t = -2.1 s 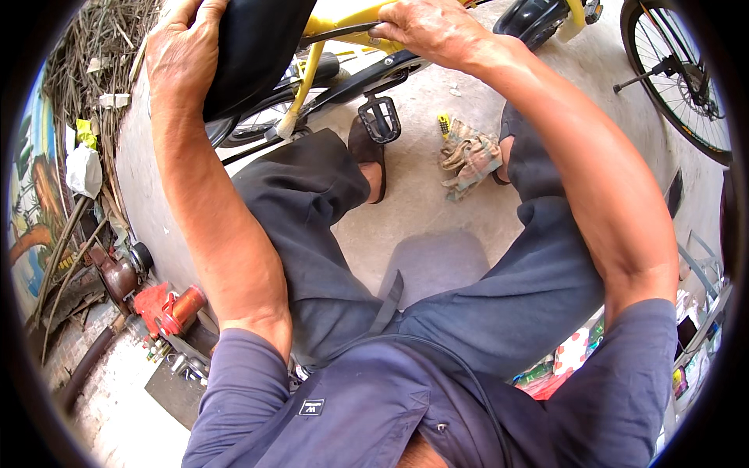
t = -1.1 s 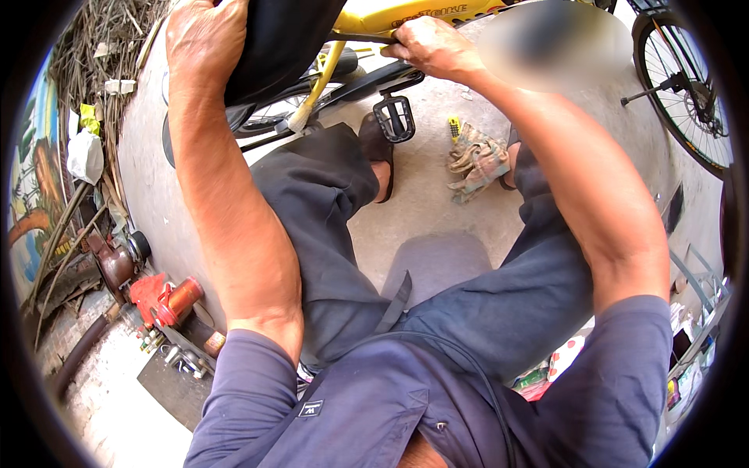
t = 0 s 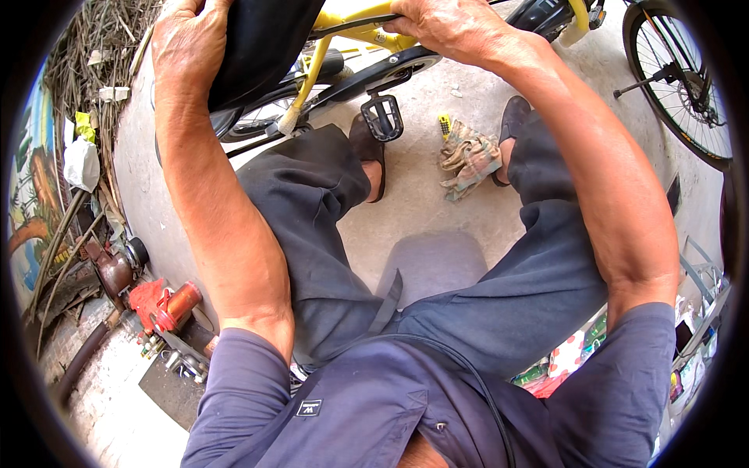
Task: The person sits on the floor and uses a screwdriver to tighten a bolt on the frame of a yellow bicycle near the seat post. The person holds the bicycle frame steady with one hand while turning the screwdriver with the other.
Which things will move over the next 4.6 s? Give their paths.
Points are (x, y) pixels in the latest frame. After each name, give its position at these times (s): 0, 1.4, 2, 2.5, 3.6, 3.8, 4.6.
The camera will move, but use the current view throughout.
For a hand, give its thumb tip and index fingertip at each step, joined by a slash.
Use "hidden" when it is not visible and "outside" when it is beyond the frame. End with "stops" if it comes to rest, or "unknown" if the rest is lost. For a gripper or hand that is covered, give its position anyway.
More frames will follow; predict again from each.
long thin black screwdriver-like tool: (357, 22) (345, 14) (355, 17) (358, 21) (365, 28) (361, 24) (342, 19)
right hand: (402, 25)/(419, 26) (375, 9)/(385, 2) (386, 18)/(407, 9) (391, 26)/(413, 22) (400, 32)/(416, 32) (401, 27)/(412, 27) (381, 12)/(404, 8)

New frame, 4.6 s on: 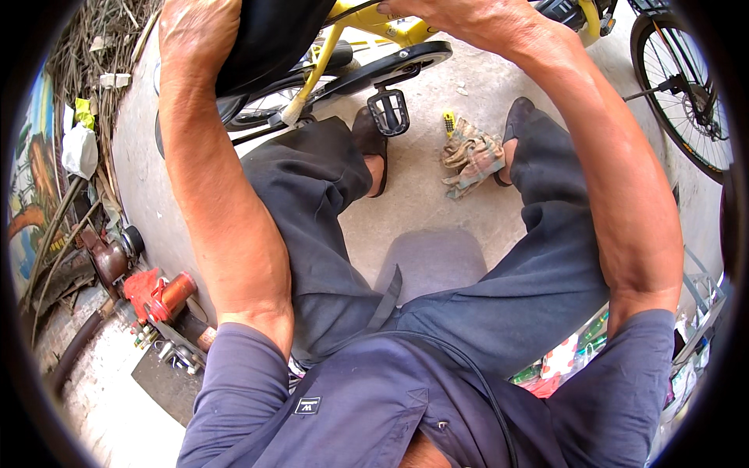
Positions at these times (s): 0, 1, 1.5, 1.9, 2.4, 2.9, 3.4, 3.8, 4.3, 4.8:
long thin black screwdriver-like tool: (355, 9) (357, 8) (351, 5) (337, 3) (346, 8) (339, 9) (347, 5) (352, 5) (373, 14) (368, 9)
right hand: (396, 5)/(418, 2) (404, 0)/outside outside outside outside outside outside outside (401, 22)/(426, 21) (411, 13)/(427, 13)

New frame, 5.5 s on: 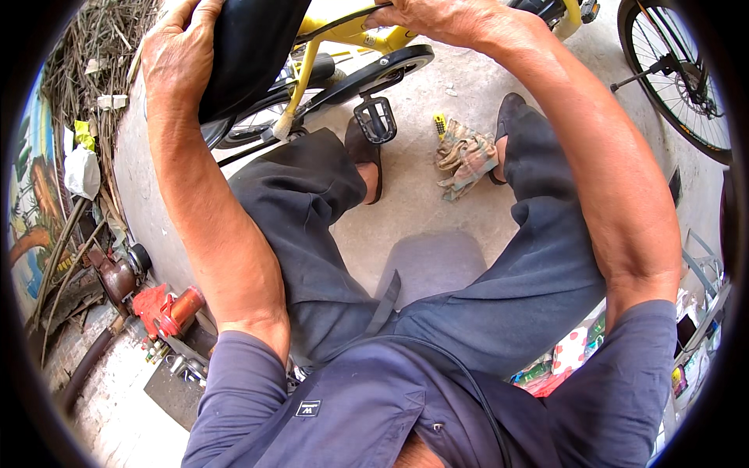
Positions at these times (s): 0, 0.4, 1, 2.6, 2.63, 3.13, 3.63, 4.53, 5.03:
long thin black screwdriver-like tool: (342, 20) (336, 19) (335, 17) (311, 23) (312, 22) (309, 20) (330, 22) (345, 29) (343, 22)
right hand: (383, 15)/(402, 14) (371, 16)/(390, 12) (375, 15)/(396, 8) outside outside outside/(335, 1) (352, 17)/(375, 13) (379, 37)/(403, 39) (383, 18)/(400, 17)

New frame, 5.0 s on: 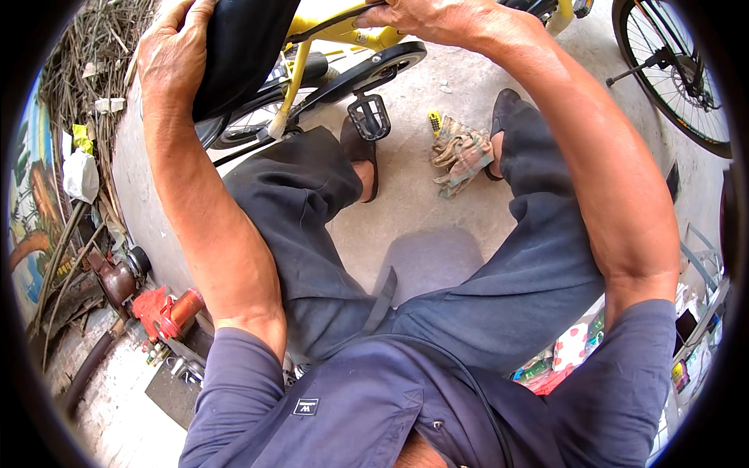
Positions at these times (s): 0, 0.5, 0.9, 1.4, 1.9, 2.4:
long thin black screwdriver-like tool: (334, 20) (317, 18) (304, 23) (312, 19) (328, 22) (333, 24)
right hand: (373, 15)/(391, 14) (351, 4)/outside outside (344, 9)/(362, 5) (362, 17)/(378, 13) (368, 21)/(394, 20)

